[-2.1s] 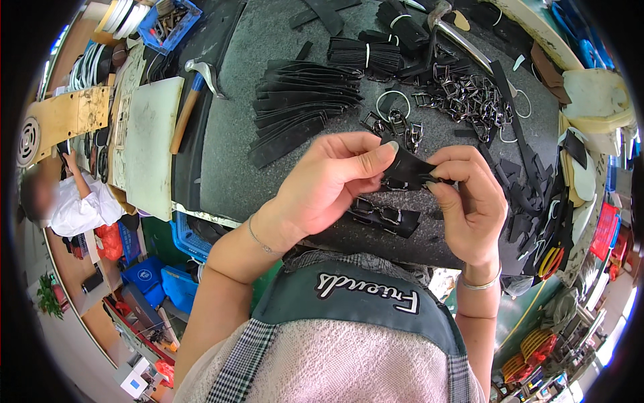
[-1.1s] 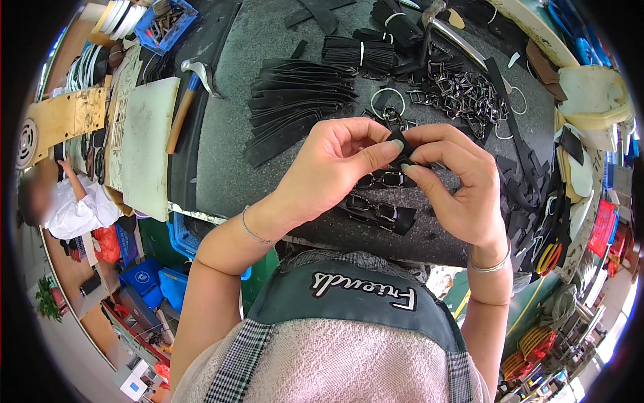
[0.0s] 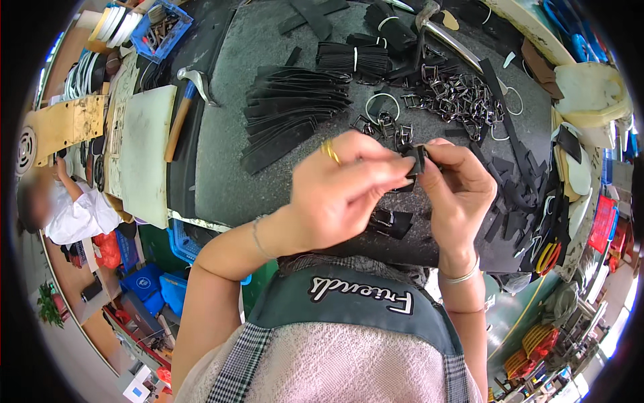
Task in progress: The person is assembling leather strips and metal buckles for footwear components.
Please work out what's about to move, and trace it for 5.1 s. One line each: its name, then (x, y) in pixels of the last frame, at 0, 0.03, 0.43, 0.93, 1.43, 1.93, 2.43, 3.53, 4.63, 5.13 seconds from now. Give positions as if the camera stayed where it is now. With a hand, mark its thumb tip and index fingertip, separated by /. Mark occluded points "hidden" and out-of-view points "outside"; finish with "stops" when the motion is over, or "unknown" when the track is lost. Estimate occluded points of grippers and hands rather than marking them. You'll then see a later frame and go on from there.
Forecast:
wide black leather strip: (413, 163) (412, 161) (396, 159) (398, 165) (401, 147) (409, 166) (417, 144) (394, 173) (400, 179) (400, 179)
metal horsebit buckle: (403, 158) (403, 158) (404, 153) (403, 150) (409, 159) (418, 178) (422, 150) (406, 173) (391, 179) (391, 179)
metal horsebit buckle: (386, 123) (386, 123) (386, 123) (386, 123) (386, 123) (386, 123) (386, 123) (386, 123) (413, 141) (396, 121)
left hand: (386, 170)/(388, 164) (385, 169)/(387, 160) (393, 148)/(393, 153) (400, 143)/(393, 148) (394, 128)/(398, 139) (393, 136)/(400, 134) (380, 140)/(386, 137) (378, 142)/(384, 140) (404, 139)/(408, 134) (392, 126)/(386, 126)
right hand: (410, 166)/(420, 154) (414, 164)/(423, 154) (408, 164)/(411, 131) (422, 187)/(417, 173) (425, 162)/(416, 144) (420, 161)/(416, 159) (458, 149)/(440, 139) (451, 154)/(436, 164) (452, 174)/(457, 155) (454, 215)/(458, 197)

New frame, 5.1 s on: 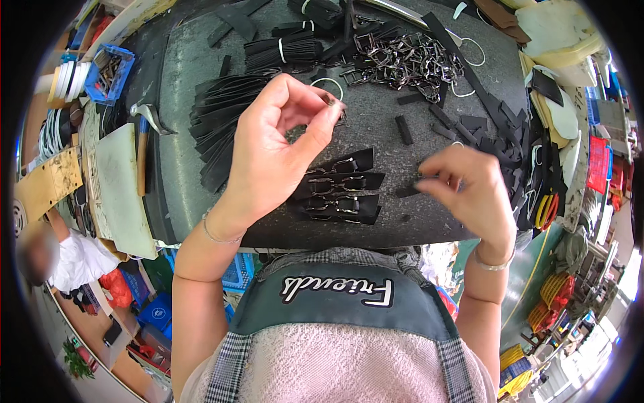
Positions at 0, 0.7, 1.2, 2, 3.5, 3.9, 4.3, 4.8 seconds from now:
metal horsebit buckle: (332, 104) (367, 135) (390, 131) (367, 136) (361, 183) (362, 172) (374, 187) (371, 173)
wide black leather strip: (219, 171) (219, 171) (219, 171) (219, 171) (264, 162) (349, 145) (360, 171) (356, 149)
small narrow leather strip: (409, 190) (408, 148) (443, 157) (373, 141) (365, 170) (361, 164) hidden hidden
left hand: (328, 110)/(322, 111) (372, 142)/(367, 100) (395, 141)/(397, 133) (365, 149)/(366, 134) (246, 158)/(221, 124) (324, 141)/(333, 137) (333, 178)/(359, 174) (339, 147)/(344, 142)
right hand: (427, 188)/(428, 168) (411, 151)/(413, 142) (460, 149)/(463, 144) (398, 159)/(395, 151) (368, 177)/(364, 165) (374, 170)/(370, 165) (383, 183)/(377, 183) (382, 174)/(372, 165)

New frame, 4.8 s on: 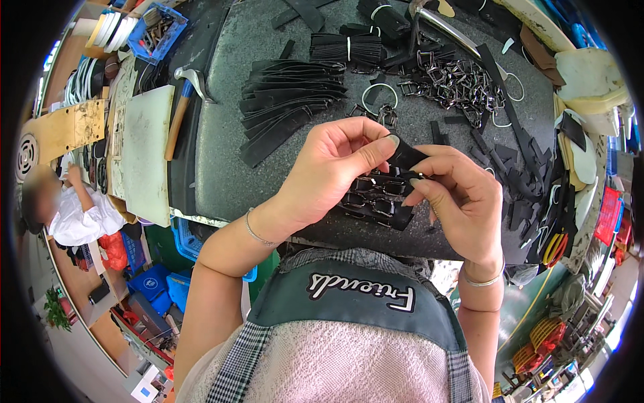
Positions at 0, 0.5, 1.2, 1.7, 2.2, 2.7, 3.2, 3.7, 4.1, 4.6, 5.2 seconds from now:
metal horsebit buckle: (416, 179) (420, 173) (426, 163) (425, 166) (423, 169) (411, 156) (412, 153) (413, 150) (392, 171) (398, 126) (409, 137)
wide black leather strip: (406, 154) (400, 155) (425, 161) (425, 182) (410, 167) (411, 153) (412, 148) (414, 143) (393, 165) (372, 109) (378, 126)
small narrow leather strip: (436, 133) (436, 133) (436, 133) (436, 133) (436, 133) (436, 133) (436, 133) (436, 133) (436, 133) (437, 134) (419, 133)
left hand: (392, 148)/(396, 145) (398, 166)/(394, 154) (408, 168)/(409, 159) (401, 137)/(404, 142) (410, 149)/(412, 151) (399, 131)/(402, 137) (415, 143)/(414, 145) (386, 127)/(393, 112) (379, 176)/(386, 179) (391, 136)/(401, 132) (408, 151)/(413, 133)
right hand: (424, 182)/(417, 172) (419, 167)/(416, 158) (420, 161)/(428, 154) (423, 175)/(419, 152) (420, 168)/(418, 156) (419, 166)/(440, 125) (428, 169)/(434, 151) (431, 176)/(434, 156) (458, 171)/(461, 155) (446, 145)/(449, 141) (434, 159)/(438, 151)

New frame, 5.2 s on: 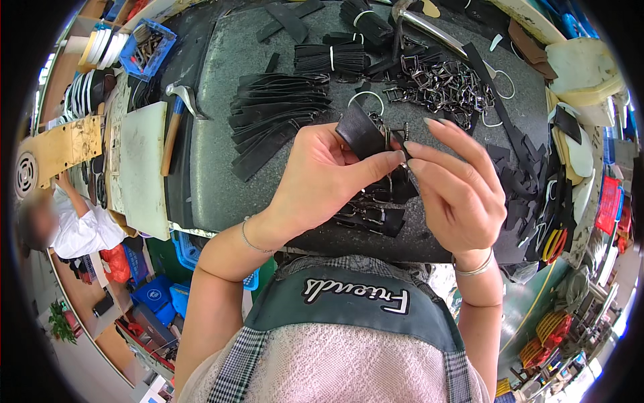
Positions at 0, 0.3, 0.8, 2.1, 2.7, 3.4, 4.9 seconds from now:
metal horsebit buckle: (394, 146) (405, 148) (415, 163) hidden (408, 164) hidden hidden
wide black leather strip: (364, 136) (375, 142) (382, 138) (390, 158) (394, 151) (403, 169) hidden
small narrow leather strip: (401, 144) (406, 132) (419, 149) hidden hidden hidden hidden
left hand: (394, 160)/(398, 142) (400, 165)/(407, 148) (385, 146)/(385, 139) (384, 150)/(388, 155) (385, 157)/(385, 149) (387, 164)/(394, 156) (396, 157)/(390, 169)
right hand: (421, 167)/(423, 160) (419, 156)/(427, 140) (422, 154)/(420, 146) (404, 171)/(407, 166) (397, 174)/(402, 156) (397, 178)/(408, 168) (395, 187)/(390, 157)

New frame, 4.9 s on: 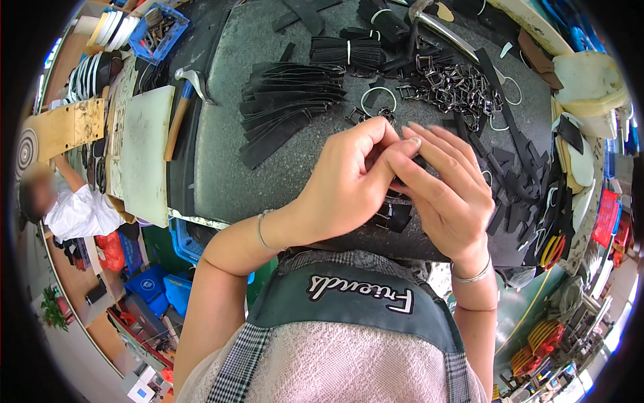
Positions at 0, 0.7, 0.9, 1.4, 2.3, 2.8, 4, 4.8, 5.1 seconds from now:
metal horsebit buckle: hidden (412, 163) (416, 174) (424, 183) (419, 164) (415, 162) hidden hidden hidden
wide black leather strip: hidden (405, 158) (409, 167) (419, 176) (411, 160) (405, 159) (402, 186) (400, 186) (393, 205)
left hand: (409, 151)/(403, 163) (400, 129)/(399, 141) (393, 133)/(388, 143) (400, 133)/(400, 149) (383, 130)/(395, 137) (394, 155)/(402, 141) (357, 195)/(376, 196) (360, 192)/(383, 179) (368, 213)/(384, 217)
right hand: (406, 181)/(405, 150) (418, 164)/(415, 151) (418, 174)/(414, 163) (431, 159)/(406, 164) (460, 157)/(434, 149) (456, 149)/(443, 144) (439, 207)/(447, 198) (427, 200)/(443, 189) (410, 208)/(410, 187)

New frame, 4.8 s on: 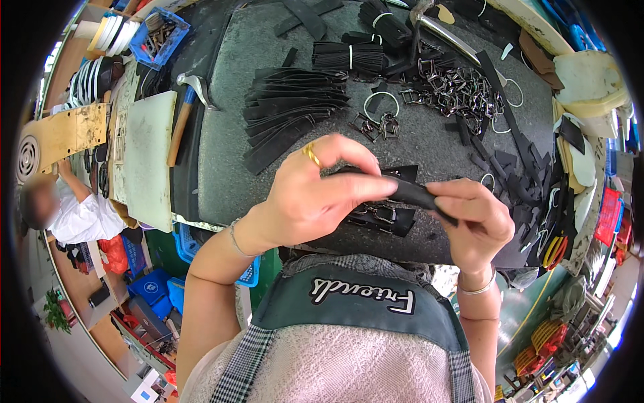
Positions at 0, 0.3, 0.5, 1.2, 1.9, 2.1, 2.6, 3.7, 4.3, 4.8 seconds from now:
wide black leather strip: (402, 191) (396, 211) (397, 214) (383, 210) stops
metal horsebit buckle: (388, 125) (388, 125) (388, 125) (388, 125) (397, 138) (398, 137) (427, 149) (415, 151) (421, 162) (421, 171)
small narrow leather strip: hidden hidden hidden hidden (467, 192) (452, 174) (466, 151) (423, 138) (432, 147) (429, 152)
wide black leather strip: (278, 146) (278, 146) (278, 146) (278, 146) (278, 146) (278, 146) (278, 146) (278, 146) (289, 129) (293, 134)
left hand: (363, 198)/(386, 185) (371, 218)/(387, 222) (370, 218)/(386, 222) (360, 184)/(372, 163) (399, 128)/(405, 120) (399, 132)/(403, 129) (423, 150)/(424, 146) (401, 166)/(413, 151) (295, 134)/(290, 123) (291, 135)/(287, 129)
right hand: (430, 205)/(445, 193) (413, 213)/(413, 192) (411, 212)/(409, 201) (441, 158)/(442, 138) (464, 193)/(467, 185) (451, 177)/(452, 168) (471, 166)/(477, 157) (431, 155)/(439, 136) (432, 157)/(431, 152) (433, 158)/(429, 156)

